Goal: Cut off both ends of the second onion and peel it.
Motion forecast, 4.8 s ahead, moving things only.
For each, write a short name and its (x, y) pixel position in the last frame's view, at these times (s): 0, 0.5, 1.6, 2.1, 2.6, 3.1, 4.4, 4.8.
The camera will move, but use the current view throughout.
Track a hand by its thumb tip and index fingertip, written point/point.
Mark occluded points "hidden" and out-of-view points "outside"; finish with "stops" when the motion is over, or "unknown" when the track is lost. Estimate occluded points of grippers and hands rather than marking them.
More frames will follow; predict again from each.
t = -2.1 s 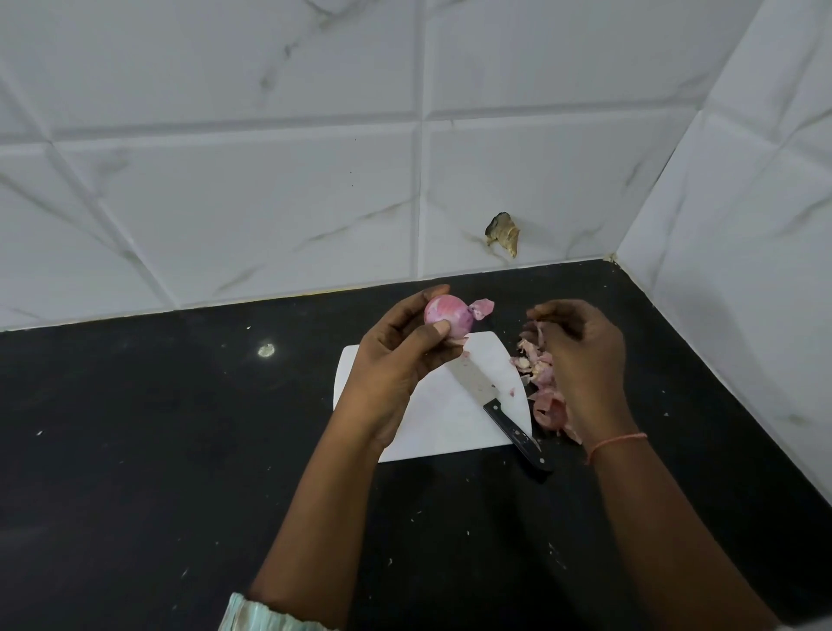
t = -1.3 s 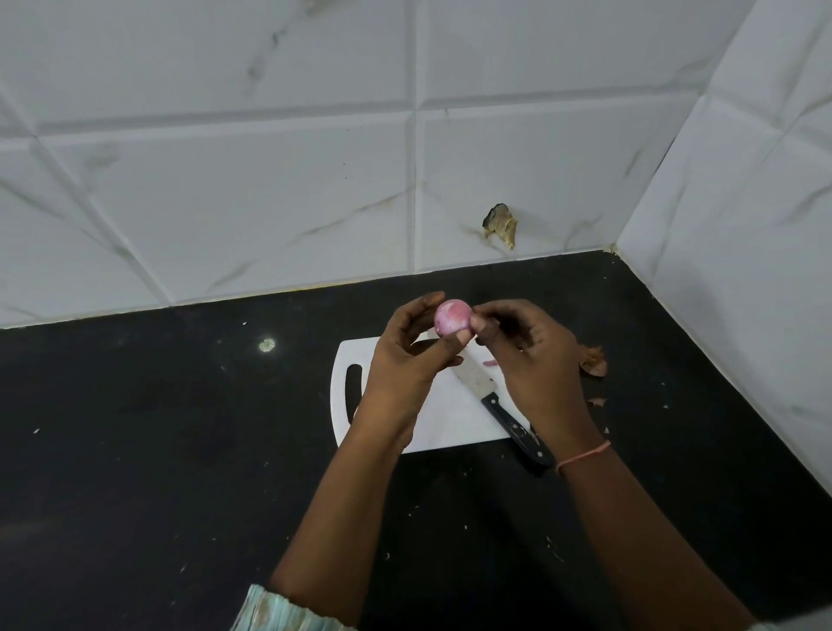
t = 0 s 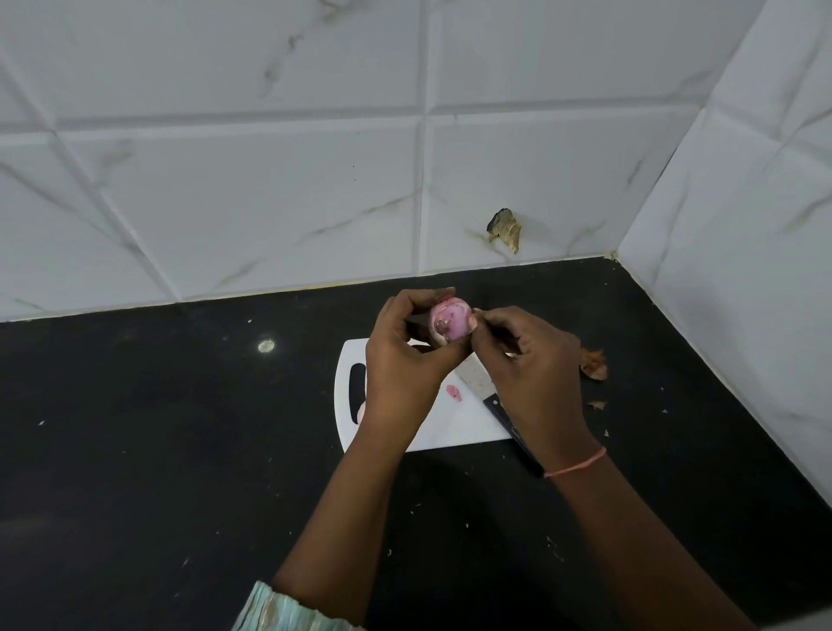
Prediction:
small red onion: (451, 320) (447, 318) (456, 317) (495, 320) (506, 323) (488, 323) (454, 330) (452, 327)
left hand: (474, 330)/(451, 296) (470, 332)/(446, 298) (476, 336)/(449, 300) (474, 295)/(486, 317) (492, 304)/(514, 317) (463, 306)/(489, 328) (437, 313)/(480, 328) (438, 309)/(452, 323)
right hand: (476, 322)/(476, 317) (468, 321)/(471, 310) (572, 331)/(571, 314) (497, 333)/(506, 302) (535, 321)/(536, 316) (536, 308)/(536, 294) (474, 333)/(472, 316) (462, 335)/(463, 313)

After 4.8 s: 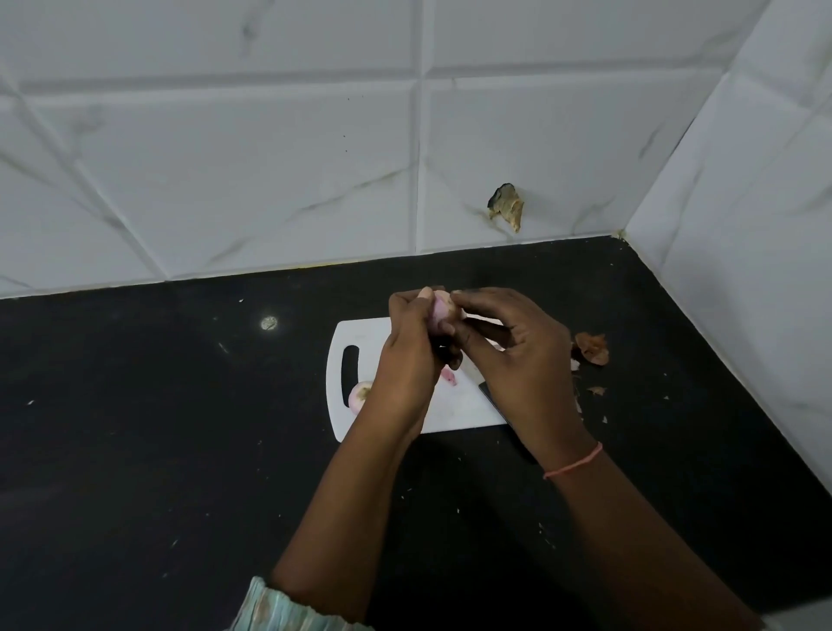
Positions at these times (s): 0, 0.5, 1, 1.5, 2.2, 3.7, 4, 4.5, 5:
small red onion: (443, 311) (442, 313) (446, 315) (442, 312) (446, 309) (455, 309) (460, 316) (452, 315) (457, 321)
left hand: (428, 292)/(445, 305) (430, 296)/(440, 307) (433, 289)/(451, 306) (426, 288)/(437, 303) (436, 296)/(435, 301) (435, 314)/(450, 299) (450, 312)/(451, 297) (450, 315)/(451, 294) (448, 321)/(452, 297)
right hand: (452, 319)/(454, 296) (464, 317)/(460, 299) (474, 301)/(472, 291) (460, 319)/(458, 312) (486, 290)/(484, 281) (467, 310)/(476, 294) (488, 301)/(488, 291) (464, 312)/(467, 296) (485, 302)/(484, 298)

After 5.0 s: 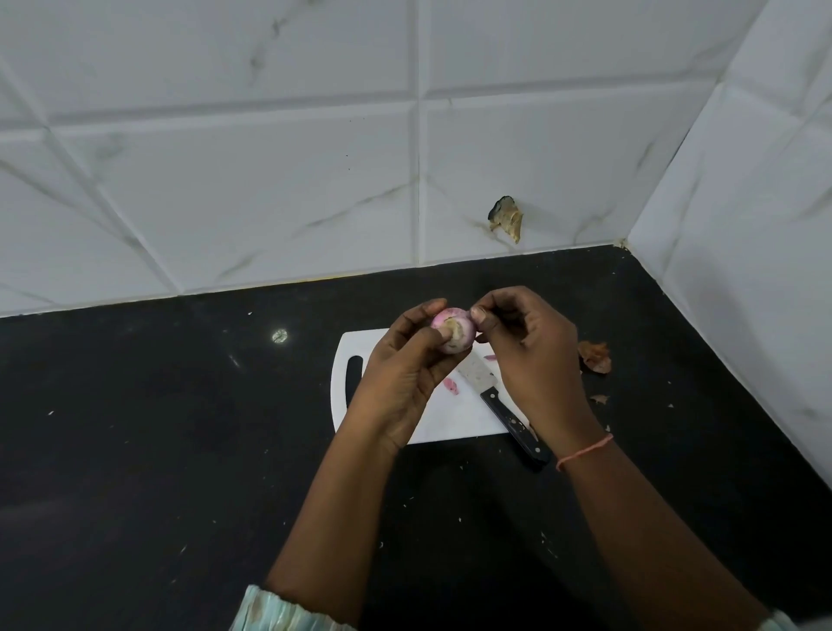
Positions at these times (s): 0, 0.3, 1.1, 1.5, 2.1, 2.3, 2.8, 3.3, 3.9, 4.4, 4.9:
small red onion: (452, 330) (446, 327) (439, 325) (439, 324) (442, 322) (437, 322) (449, 331) (449, 335) (448, 330) stops
left hand: (444, 331)/(448, 307) (436, 321)/(451, 301) (429, 319)/(438, 302) (433, 315)/(432, 305) (429, 311)/(436, 305) (427, 307)/(437, 311) (436, 312)/(437, 324) (450, 323)/(438, 322) (438, 317)/(433, 320) (434, 315)/(427, 322) (423, 302)/(441, 320)
right hand: (479, 312)/(478, 308) (481, 311)/(481, 310) (458, 321)/(465, 316) (465, 324)/(464, 310) (498, 301)/(491, 296) (530, 315)/(537, 305) (460, 334)/(468, 291) (475, 320)/(472, 304) (443, 341)/(447, 306) (456, 339)/(453, 312) (469, 317)/(467, 311)

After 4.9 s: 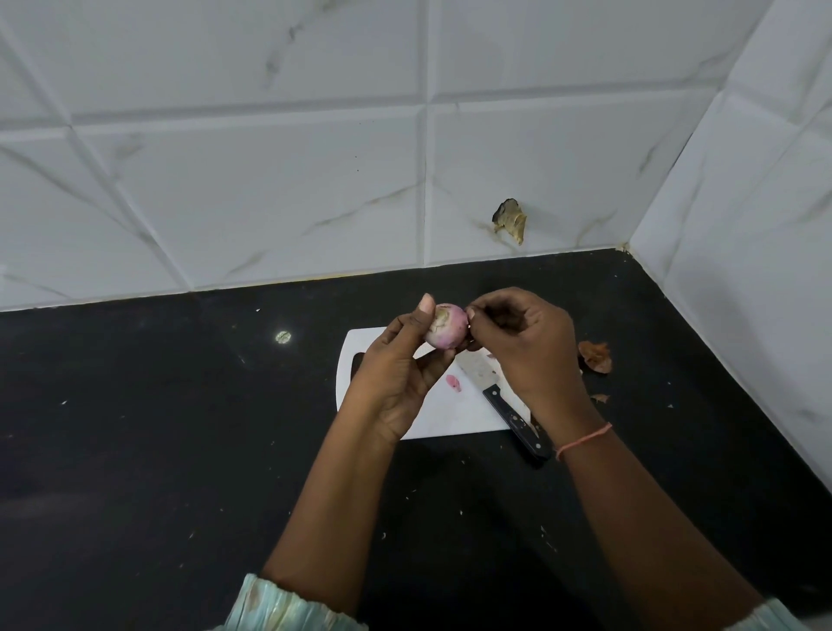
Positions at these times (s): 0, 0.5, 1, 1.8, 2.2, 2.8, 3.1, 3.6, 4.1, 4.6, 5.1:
small red onion: (446, 327) (451, 328) (443, 318) (440, 324) (438, 329) (440, 325) (433, 324) (436, 325) (447, 302) (440, 310) (445, 317)
left hand: (429, 296)/(445, 315) (443, 311)/(441, 318) (426, 300)/(456, 311) (422, 301)/(452, 318) (425, 302)/(458, 322) (411, 276)/(474, 321) (419, 313)/(453, 331) (426, 308)/(451, 331) (438, 307)/(444, 280) (439, 310)/(445, 287) (438, 314)/(451, 300)
right hand: (473, 311)/(471, 306) (468, 309)/(468, 308) (454, 324)/(459, 306) (494, 293)/(490, 291) (548, 325)/(548, 318) (440, 335)/(445, 304) (454, 325)/(455, 295) (464, 316)/(455, 301) (454, 315)/(463, 282) (468, 313)/(470, 304) (467, 313)/(468, 309)

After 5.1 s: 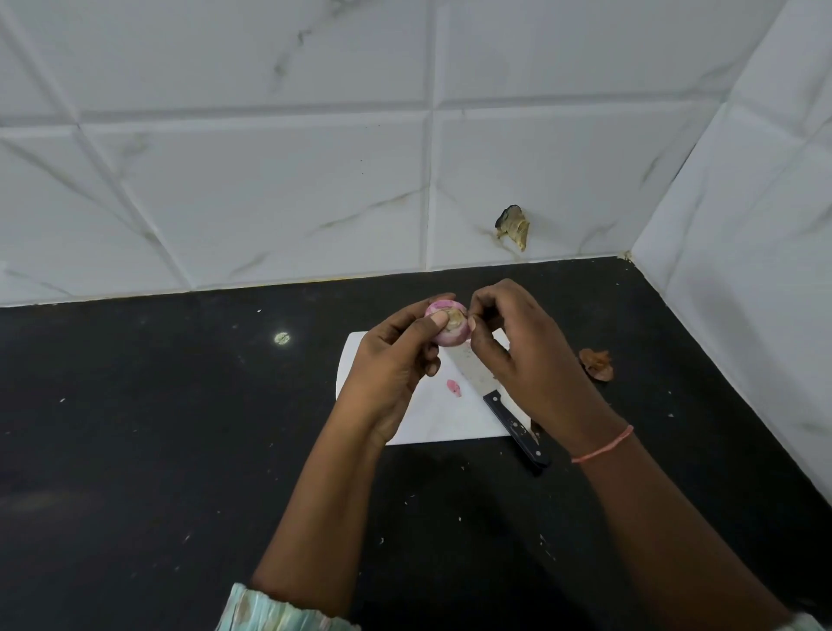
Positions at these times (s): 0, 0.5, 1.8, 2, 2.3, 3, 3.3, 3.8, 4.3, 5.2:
small red onion: (449, 323) (447, 312) (445, 322) (445, 323) (451, 323) (444, 320) (438, 314) (432, 307) (436, 298) (451, 311)
left hand: (442, 319)/(455, 305) (433, 319)/(450, 297) (427, 318)/(452, 303) (426, 318)/(451, 306) (439, 326)/(451, 301) (438, 325)/(444, 298) (438, 320)/(436, 299) (430, 300)/(422, 287) (427, 306)/(425, 281) (469, 316)/(446, 291)
right hand: (470, 319)/(471, 314) (482, 298)/(482, 284) (535, 323)/(538, 307) (541, 325)/(534, 309) (466, 317)/(472, 300) (470, 319)/(470, 310) (456, 323)/(459, 306) (465, 314)/(469, 310) (547, 321)/(541, 309) (479, 306)/(479, 298)

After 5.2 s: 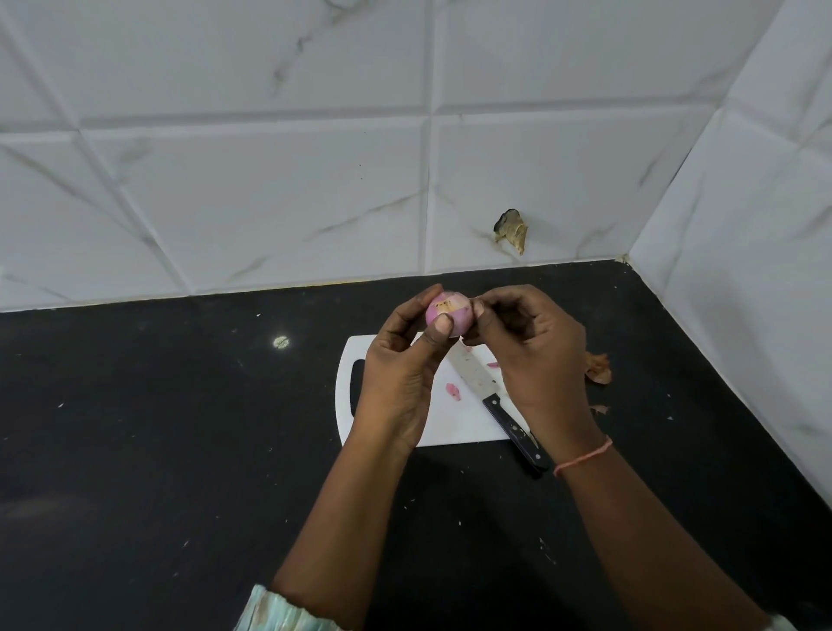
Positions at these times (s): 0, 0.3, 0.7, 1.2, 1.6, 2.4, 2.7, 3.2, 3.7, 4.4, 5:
left hand: (468, 320)/(445, 296) (444, 312)/(442, 284) (448, 314)/(432, 278) (451, 315)/(434, 285) (450, 319)/(430, 287) (442, 318)/(435, 296) (453, 327)/(426, 295) (464, 337)/(418, 304) (468, 337)/(425, 274) (454, 335)/(442, 291) (456, 339)/(439, 290)
right hand: (478, 310)/(478, 302) (452, 332)/(463, 295) (455, 323)/(465, 305) (451, 323)/(452, 295) (457, 321)/(463, 307) (473, 315)/(460, 304) (475, 305)/(479, 304) (467, 303)/(466, 306) (453, 305)/(453, 295) (464, 312)/(464, 294) (469, 311)/(465, 287)

